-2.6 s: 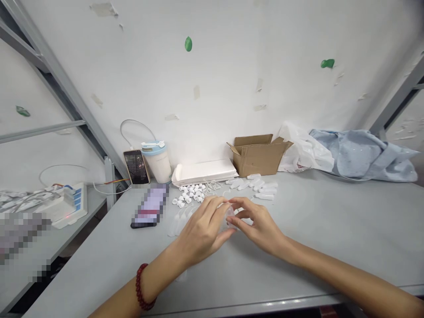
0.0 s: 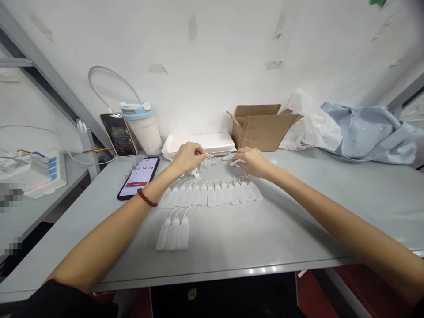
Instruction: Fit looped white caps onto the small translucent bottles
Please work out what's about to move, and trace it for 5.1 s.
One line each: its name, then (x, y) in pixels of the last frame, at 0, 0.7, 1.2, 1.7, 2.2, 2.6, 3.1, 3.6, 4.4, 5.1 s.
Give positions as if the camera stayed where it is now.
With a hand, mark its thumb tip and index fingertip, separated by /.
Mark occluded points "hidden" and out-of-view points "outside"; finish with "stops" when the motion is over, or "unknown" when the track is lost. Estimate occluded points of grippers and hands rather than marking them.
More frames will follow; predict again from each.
small translucent bottle: (237, 163) (232, 161) (231, 158) (232, 172) (229, 173) (228, 176) (228, 175) (225, 184) (194, 235) (190, 239)
white looped cap: (205, 156) (210, 152) (218, 154) (220, 171) (220, 171) (222, 171) (222, 168) hidden hidden (193, 217)
left hand: (205, 154)/(205, 158) (209, 153)/(210, 154) (220, 156)/(220, 157) (222, 168)/(222, 170) (221, 169)/(225, 173) (225, 171)/(227, 175) (222, 179)/(225, 171) (228, 193)/(230, 179) (189, 245)/(200, 227) (195, 171)/(200, 171)
right hand: (238, 160)/(232, 162) (238, 160)/(228, 160) (236, 161)/(229, 158) (230, 175)/(222, 170) (230, 178)/(221, 168) (226, 181)/(225, 173) (227, 178)/(228, 171) (224, 182)/(225, 177) (229, 173)/(230, 177) (236, 167)/(221, 169)

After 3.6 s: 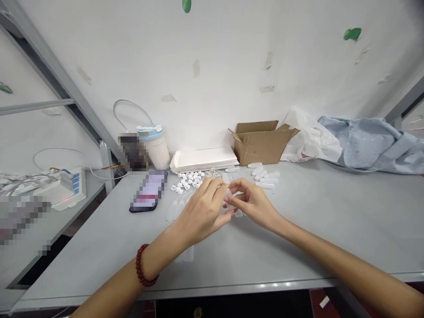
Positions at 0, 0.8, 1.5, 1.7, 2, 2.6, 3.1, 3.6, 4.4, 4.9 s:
small translucent bottle: (227, 198) (199, 246) (196, 249) stops
small translucent bottle: hidden (229, 179) (229, 180) (231, 178) (233, 176) (230, 194) (229, 199) (233, 200) (230, 206) (211, 245)
white looped cap: hidden hidden hidden (210, 176) (212, 175) (216, 191) (224, 196) (229, 193) (227, 193) hidden
left hand: (230, 206)/(233, 193) (195, 258)/(206, 240) (200, 185)/(205, 185) (208, 180)/(210, 182) (211, 178)/(213, 183) (215, 191)/(219, 191) (220, 201)/(227, 199) (224, 205)/(235, 199) (229, 215)/(234, 196) (208, 259)/(217, 237)
right hand: (227, 196)/(228, 190) (232, 187)/(233, 191) (239, 180)/(225, 182) (243, 181)/(226, 182) (236, 179)/(228, 178) (231, 197)/(227, 190) (229, 202)/(224, 192) (232, 197)/(227, 190) (231, 195)/(218, 198) (231, 198)/(230, 206)

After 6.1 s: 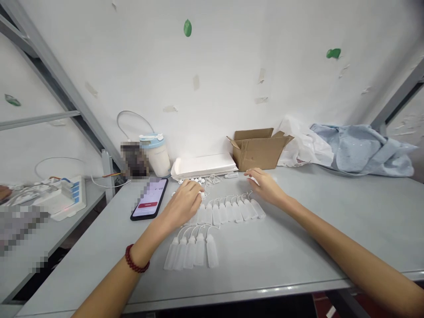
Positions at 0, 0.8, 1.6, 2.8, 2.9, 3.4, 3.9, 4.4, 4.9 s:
small translucent bottle: (231, 176) (232, 174) (236, 175) (229, 200) (229, 201) (228, 204) (228, 205) (229, 204) (232, 208)
white looped cap: hidden hidden (206, 173) (217, 198) (219, 200) (219, 201) (220, 202) (222, 200) (226, 201)
left hand: (201, 194)/(206, 195) (212, 182)/(215, 183) (206, 171)/(207, 174) (219, 195)/(216, 193) (219, 196)/(217, 194) (217, 196)/(219, 196) (217, 200)/(221, 198) (221, 199)/(222, 199) (228, 203)/(227, 204)
right hand: (248, 178)/(243, 177) (239, 176)/(230, 175) (237, 178)/(233, 176) (233, 205)/(225, 197) (234, 205)/(224, 198) (233, 207)/(224, 201) (231, 211)/(222, 201) (231, 209)/(224, 200) (229, 213)/(228, 202)

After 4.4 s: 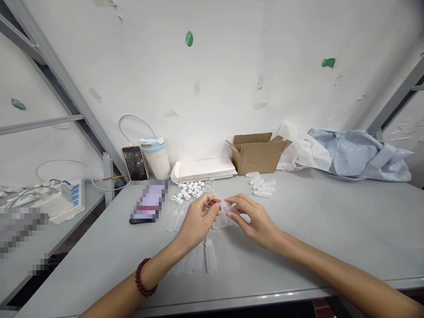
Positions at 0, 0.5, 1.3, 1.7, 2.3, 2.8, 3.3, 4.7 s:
small translucent bottle: (229, 208) (231, 212) (231, 213) (230, 212) (229, 226) (223, 259) (218, 255) (219, 257)
white looped cap: (221, 204) (226, 205) (228, 206) (227, 205) (227, 212) hidden hidden (216, 241)
left hand: (221, 203)/(221, 203) (227, 207)/(227, 208) (229, 209)/(228, 209) (223, 207)/(223, 202) (235, 236)/(235, 214) (230, 283)/(226, 249) (227, 273)/(222, 246) (202, 188)/(207, 179)
right hand: (230, 213)/(223, 204) (229, 217)/(227, 206) (227, 217)/(228, 208) (228, 215)/(227, 207) (230, 214)/(230, 214) (240, 197)/(244, 211) (244, 189)/(248, 201) (267, 196)/(260, 193)

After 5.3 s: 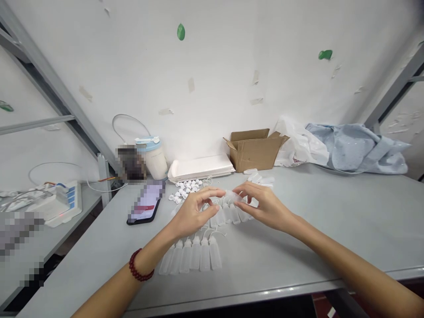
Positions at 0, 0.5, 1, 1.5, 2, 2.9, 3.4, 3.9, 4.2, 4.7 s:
small translucent bottle: (233, 196) (234, 199) (234, 200) (236, 201) (234, 203) (234, 207) (234, 209) (234, 215) (230, 226) (225, 258)
white looped cap: (221, 195) (222, 199) (226, 199) (229, 197) (229, 200) (231, 200) (229, 199) (229, 202) (228, 210) (225, 222)
left hand: (219, 205)/(230, 196) (221, 208)/(231, 200) (222, 212)/(234, 203) (221, 208)/(232, 196) (223, 211)/(234, 200) (228, 215)/(239, 200) (231, 217)/(234, 199) (233, 221)/(236, 201) (234, 240)/(240, 216) (227, 273)/(220, 255)
right hand: (237, 202)/(233, 198) (236, 206)/(228, 194) (236, 205)/(228, 194) (236, 205)/(230, 196) (235, 206)/(230, 192) (231, 209)/(228, 197) (232, 203)/(225, 201) (234, 203)/(221, 202) (233, 202)/(232, 209) (241, 188)/(244, 200)

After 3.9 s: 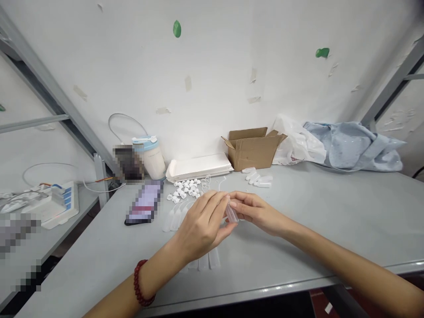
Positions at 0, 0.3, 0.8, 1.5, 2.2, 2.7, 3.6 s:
small translucent bottle: (232, 214) (228, 224) (224, 257) stops
white looped cap: (227, 201) (226, 209) (224, 221) (220, 239) stops
small translucent bottle: hidden hidden hidden hidden (259, 184) (261, 185) (231, 199)
white looped cap: hidden hidden hidden hidden hidden (202, 189) (216, 191)
left hand: (231, 220)/(234, 200) (232, 239)/(238, 215) (225, 272)/(218, 254) (198, 196)/(206, 193) (193, 199)/(205, 198) (200, 197)/(208, 193) (215, 192)/(221, 190)
right hand: (232, 202)/(219, 201) (231, 201)/(231, 208) (239, 187)/(242, 199) (259, 177)/(251, 178) (266, 184)/(258, 183) (272, 187)/(259, 185) (234, 202)/(229, 195)

